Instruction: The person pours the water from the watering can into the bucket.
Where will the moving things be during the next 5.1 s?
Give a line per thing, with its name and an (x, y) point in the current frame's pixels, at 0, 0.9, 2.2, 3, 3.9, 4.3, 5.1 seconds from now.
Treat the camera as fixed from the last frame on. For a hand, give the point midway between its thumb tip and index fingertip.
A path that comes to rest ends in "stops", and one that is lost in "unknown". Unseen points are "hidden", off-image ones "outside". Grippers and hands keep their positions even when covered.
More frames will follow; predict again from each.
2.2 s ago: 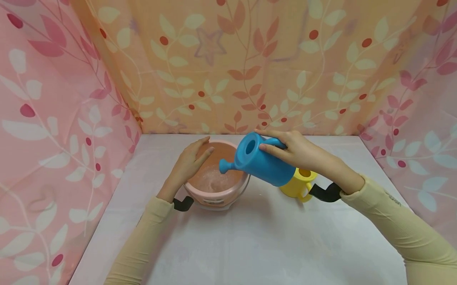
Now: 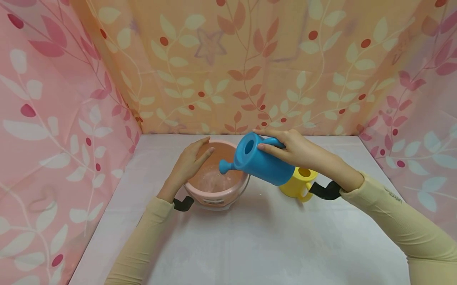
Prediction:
right hand: (257, 140) (257, 141) (256, 141) (255, 140) (252, 140) (251, 140) (246, 141)

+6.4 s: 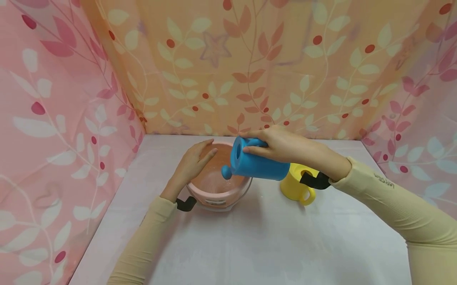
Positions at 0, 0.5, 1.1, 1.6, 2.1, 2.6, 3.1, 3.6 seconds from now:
blue watering can: (260, 160) (259, 160) (257, 160) (262, 156) (267, 152) (272, 150) (276, 150) (285, 149)
right hand: (241, 145) (238, 147) (236, 147) (241, 143) (248, 138) (253, 136) (259, 134) (271, 129)

